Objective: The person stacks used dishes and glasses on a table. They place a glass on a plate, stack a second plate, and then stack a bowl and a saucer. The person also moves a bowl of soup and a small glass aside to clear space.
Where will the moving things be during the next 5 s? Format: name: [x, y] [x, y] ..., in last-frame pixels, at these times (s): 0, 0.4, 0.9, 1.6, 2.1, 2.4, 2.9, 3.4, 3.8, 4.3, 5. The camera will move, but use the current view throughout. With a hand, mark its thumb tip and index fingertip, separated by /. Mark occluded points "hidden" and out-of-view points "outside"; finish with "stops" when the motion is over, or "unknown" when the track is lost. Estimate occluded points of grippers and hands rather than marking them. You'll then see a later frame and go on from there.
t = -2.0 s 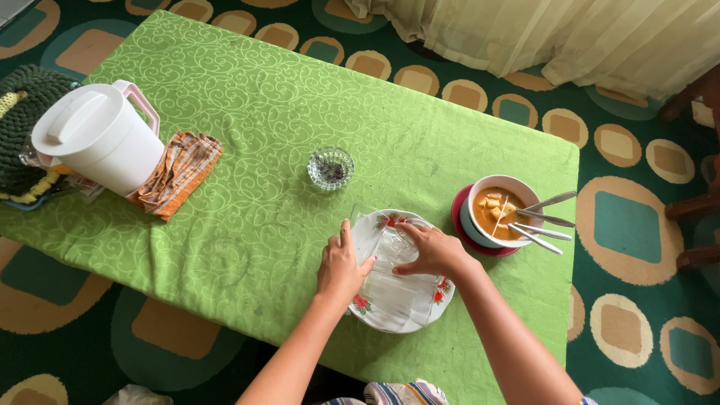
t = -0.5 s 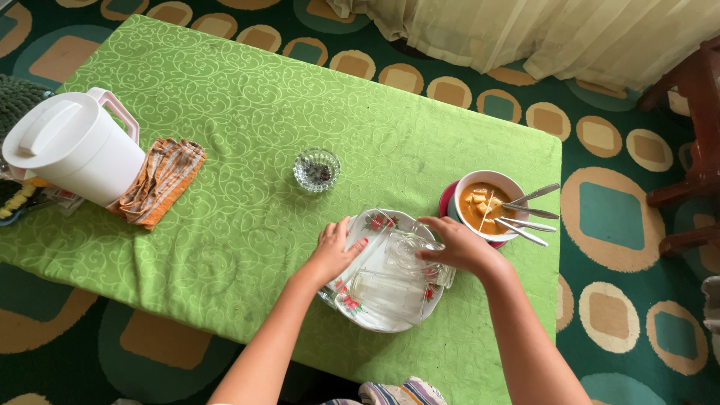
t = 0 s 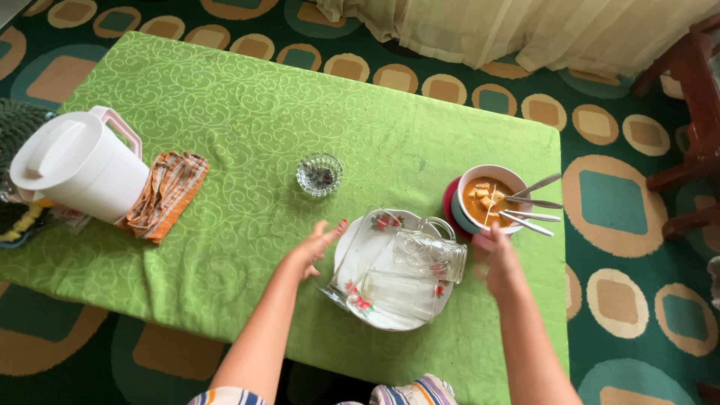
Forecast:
stack of white floral plates: [394, 270] [390, 273] [330, 272] [204, 282] [208, 281] [207, 282] [215, 273] stops
white soup bowl: [494, 199] [494, 199] [494, 199] [494, 199] [494, 199] [494, 199] [494, 199] [494, 199] [471, 204] [475, 205] [490, 195]
left hand: [344, 227]/[322, 223] [362, 234]/[356, 242] [294, 236]/[304, 244] [162, 249]/[194, 260] [162, 257]/[192, 265] [154, 257]/[175, 263] [229, 207]/[179, 188] [438, 201]/[414, 186] [430, 190]/[429, 189] [440, 197]/[440, 191] [455, 187]/[454, 184]
right hand: [492, 223]/[480, 228] [470, 246]/[433, 259] [402, 232]/[372, 251] [279, 223]/[263, 246] [283, 227]/[269, 252] [291, 223]/[284, 244] [370, 208]/[359, 214] [540, 224]/[534, 213] [522, 233]/[513, 225] [511, 228]/[503, 218] [531, 214]/[523, 213]

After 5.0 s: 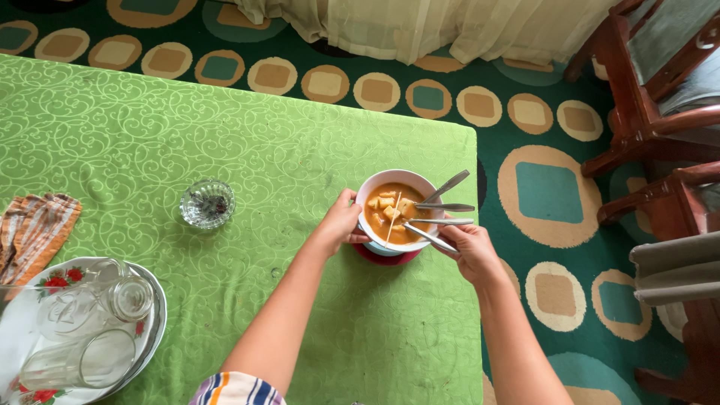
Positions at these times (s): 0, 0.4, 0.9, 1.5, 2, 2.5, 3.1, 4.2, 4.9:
white soup bowl: [399, 209] [408, 196] [400, 203] [391, 191] [373, 188] [323, 206] [299, 230] [267, 274] [264, 276]
light blue bowl: [385, 249] [385, 249] [385, 249] [391, 239] [396, 237] [405, 227] [394, 224] stops
left hand: [362, 204]/[364, 199] [372, 187]/[369, 182] [363, 204]/[363, 193] [351, 192]/[350, 181] [331, 193]/[330, 181] [285, 215]/[284, 201] [263, 242]/[264, 227] [241, 286]/[233, 272] [383, 217]/[364, 202]
right hand: [443, 225]/[437, 224] [455, 215]/[452, 214] [457, 220]/[443, 219] [410, 243]/[410, 228] [420, 246]/[425, 229] [428, 244]/[429, 231] [405, 233]/[409, 229] [317, 293]/[302, 263] [448, 233]/[451, 221]

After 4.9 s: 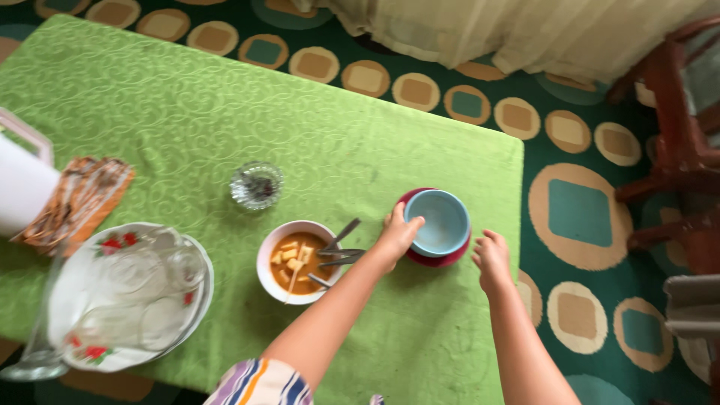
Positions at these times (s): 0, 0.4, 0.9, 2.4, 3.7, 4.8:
white soup bowl: [299, 262] [299, 262] [299, 262] [299, 262] [285, 291] [345, 280]
light blue bowl: [436, 223] [433, 224] [447, 263] [258, 345] [252, 345] [244, 348]
dark red plate: [431, 234] [434, 234] [444, 274] [244, 363] [249, 357] [251, 352]
left hand: [422, 217]/[400, 201] [402, 216]/[394, 218] [412, 263]/[400, 259] [223, 375]/[220, 364] [204, 375]/[205, 361] [219, 382]/[200, 348]
right hand: [479, 240]/[481, 229] [459, 247]/[464, 229] [475, 281]/[475, 259] [299, 339]/[298, 313] [320, 320]/[320, 275] [368, 312]/[371, 282]

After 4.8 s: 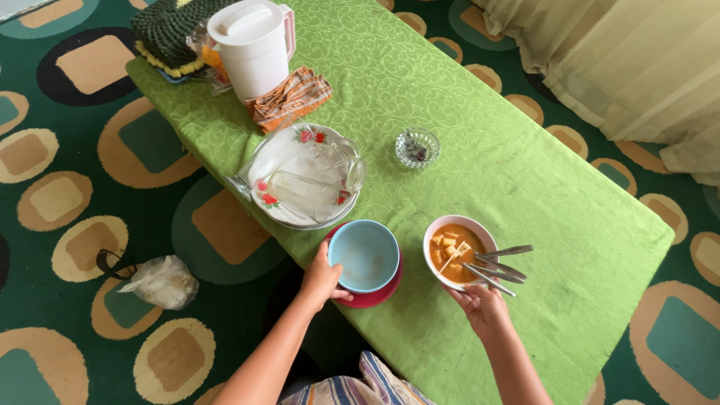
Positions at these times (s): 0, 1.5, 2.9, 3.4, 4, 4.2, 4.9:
light blue bowl: [363, 256] [496, 227] [452, 206] [455, 209] stops
metal spoon: [506, 252] hidden [551, 240] [529, 217] [499, 231] stops
left hand: [340, 268]/[332, 238] [489, 185]/[470, 208] [435, 177]/[429, 179] [444, 182]/[434, 181] [451, 186]/[433, 177] stops
right hand: [468, 289]/[478, 268] [531, 247]/[525, 217] [565, 233]/[565, 232] [571, 232]/[564, 228] [536, 242]/[528, 237] stops

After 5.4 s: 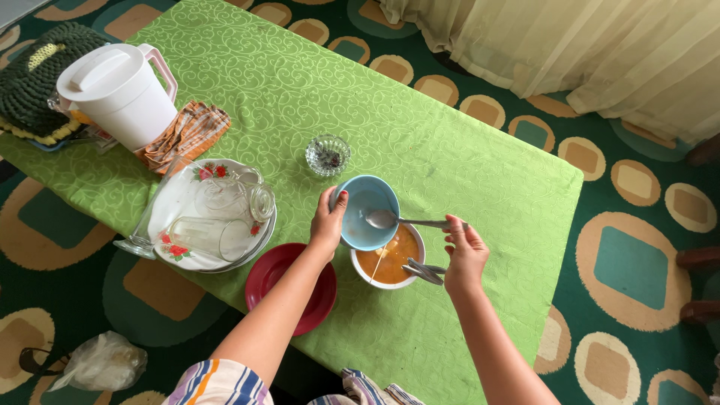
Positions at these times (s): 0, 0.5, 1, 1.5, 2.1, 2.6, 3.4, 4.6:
light blue bowl: [366, 213] [355, 211] [348, 214] [336, 223] [295, 279] [278, 291] [280, 285] [315, 273]
dark red plate: [290, 289] [290, 289] [290, 289] [290, 289] [290, 289] [287, 304] [331, 212] [118, 181]
metal spoon: [411, 222] [443, 224] [427, 235] [428, 248] [430, 263] stops
left hand: [344, 193]/[337, 189] [324, 190]/[326, 196] [316, 195]/[318, 199] [298, 206]/[307, 209] [267, 275]/[261, 265] [245, 293]/[245, 290] [246, 291]/[248, 289] [95, 187]/[113, 200]
right hand: [454, 222]/[448, 220] [494, 222]/[486, 221] [449, 230]/[445, 228] [398, 223]/[392, 215] [326, 282]/[327, 258] [313, 291]/[312, 268] [379, 224]/[379, 221] [223, 159]/[218, 153]

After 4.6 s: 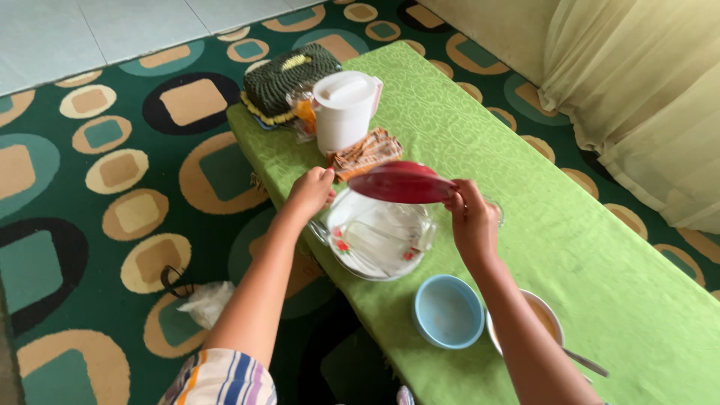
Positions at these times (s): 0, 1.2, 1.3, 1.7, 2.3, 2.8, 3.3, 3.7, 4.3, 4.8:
tall clear footed glass: [335, 211] [336, 208] [338, 207] [345, 208] [358, 193] [361, 199] [362, 196] [364, 196] [359, 195] [358, 201]
dark red plate: [402, 183] [391, 225] [392, 227] [421, 166] [389, 148] [371, 180] [363, 172] stops
left hand: [331, 171]/[331, 184] [330, 220]/[328, 204] [330, 223]/[329, 206] [340, 232]/[325, 205] [357, 215]/[344, 189] [357, 219]/[347, 182] [360, 218]/[348, 186] [364, 220]/[347, 180] [341, 197]/[335, 183] [321, 214]/[310, 214]
right hand: [457, 192]/[454, 185] [439, 237]/[435, 220] [440, 245]/[436, 226] [458, 193]/[454, 194] [429, 161]/[429, 159] [406, 180]/[402, 177] [409, 184]/[413, 176] [402, 180]/[410, 169] [379, 189]/[383, 171] [383, 187]/[381, 183]

